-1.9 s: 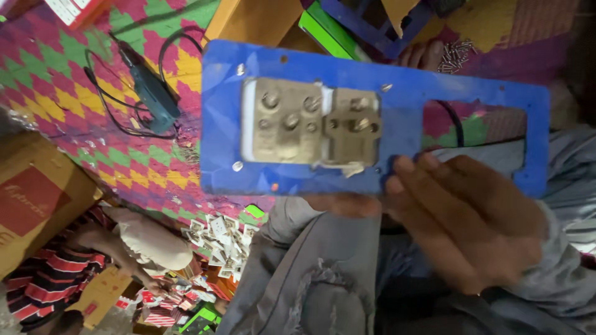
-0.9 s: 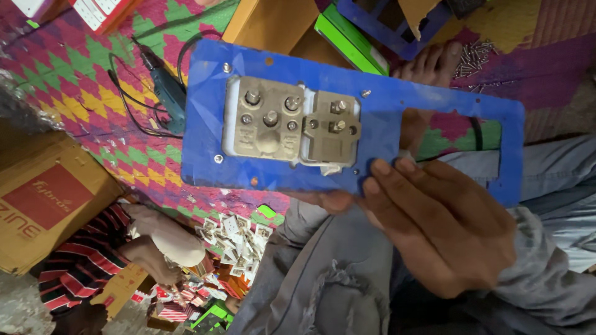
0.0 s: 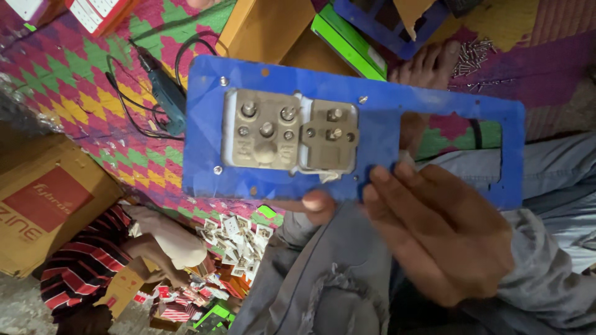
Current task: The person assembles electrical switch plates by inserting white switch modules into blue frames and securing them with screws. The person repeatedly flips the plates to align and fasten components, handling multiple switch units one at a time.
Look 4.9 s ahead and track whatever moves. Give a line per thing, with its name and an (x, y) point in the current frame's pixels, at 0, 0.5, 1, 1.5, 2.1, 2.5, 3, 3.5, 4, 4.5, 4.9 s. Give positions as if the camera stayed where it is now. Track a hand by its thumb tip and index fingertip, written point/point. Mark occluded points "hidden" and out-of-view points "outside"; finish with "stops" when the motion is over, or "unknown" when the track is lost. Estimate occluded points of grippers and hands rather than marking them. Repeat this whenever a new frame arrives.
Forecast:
blue frame with white switch module: (349, 136) (354, 138) (356, 137) (355, 138) (359, 145) (363, 149) (370, 108) (373, 95) (372, 96) (370, 103) (389, 103)
right hand: (380, 194)/(380, 187) (368, 203)/(365, 188) (378, 208)/(372, 193) (374, 202)/(373, 194) (371, 206)/(374, 198) (366, 206)/(363, 196) (393, 163)/(376, 149) (384, 181)/(379, 151) (404, 162)/(385, 151) (389, 168)/(423, 139) (381, 142)/(410, 124)

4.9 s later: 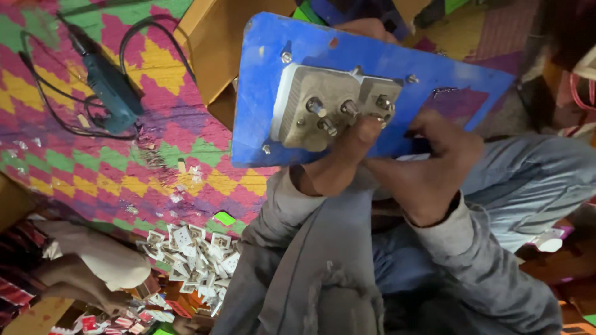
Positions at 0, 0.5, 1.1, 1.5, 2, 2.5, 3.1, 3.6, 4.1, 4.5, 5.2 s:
blue frame with white switch module: (372, 100) (380, 104) (346, 136) (312, 126) (310, 122) (318, 127) (317, 140) (329, 155) (327, 172) (322, 174) (332, 158)
small metal screw: hidden hidden hidden hidden hidden hidden hidden hidden (395, 176) (378, 169) hidden
left hand: (372, 126)/(362, 70) (377, 146)/(391, 115) (309, 142)/(313, 114) (284, 123)/(279, 87) (282, 121)/(263, 103) (290, 122)/(287, 107) (298, 147)/(292, 129) (305, 173)/(290, 144) (296, 201)/(284, 162) (284, 209)/(271, 164) (318, 183)/(300, 143)
right hand: (361, 139)/(388, 123) (399, 193)/(378, 131) (380, 195)/(382, 166) (403, 110)/(390, 115) (369, 77)/(367, 65) (371, 81)/(372, 71) (379, 82)/(383, 79) (466, 118)/(468, 115) (404, 178)/(408, 166) (388, 179)/(394, 164) (383, 165)/(388, 150)

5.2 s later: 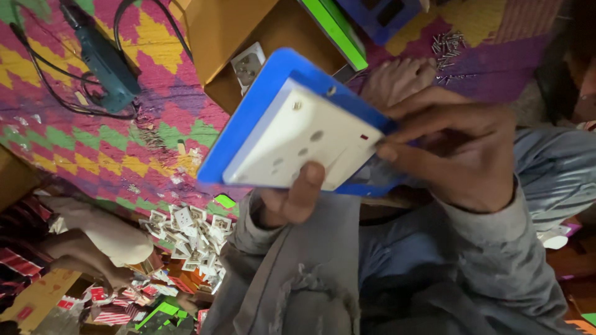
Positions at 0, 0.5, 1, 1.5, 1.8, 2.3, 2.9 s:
blue frame with white switch module: (331, 144) (352, 116) (407, 114) (422, 151) (426, 153) (431, 74) (386, 89)
left hand: (316, 169)/(298, 127) (342, 147)/(244, 85) (387, 123)/(443, 118) (394, 148)/(458, 131) (392, 149)/(448, 123) (370, 143)/(393, 90) (349, 139)/(376, 117)
right hand: (384, 154)/(391, 138) (407, 132)/(422, 115) (454, 128)/(483, 109) (454, 136)/(459, 118) (462, 133)/(466, 111) outside (432, 140)/(427, 123)

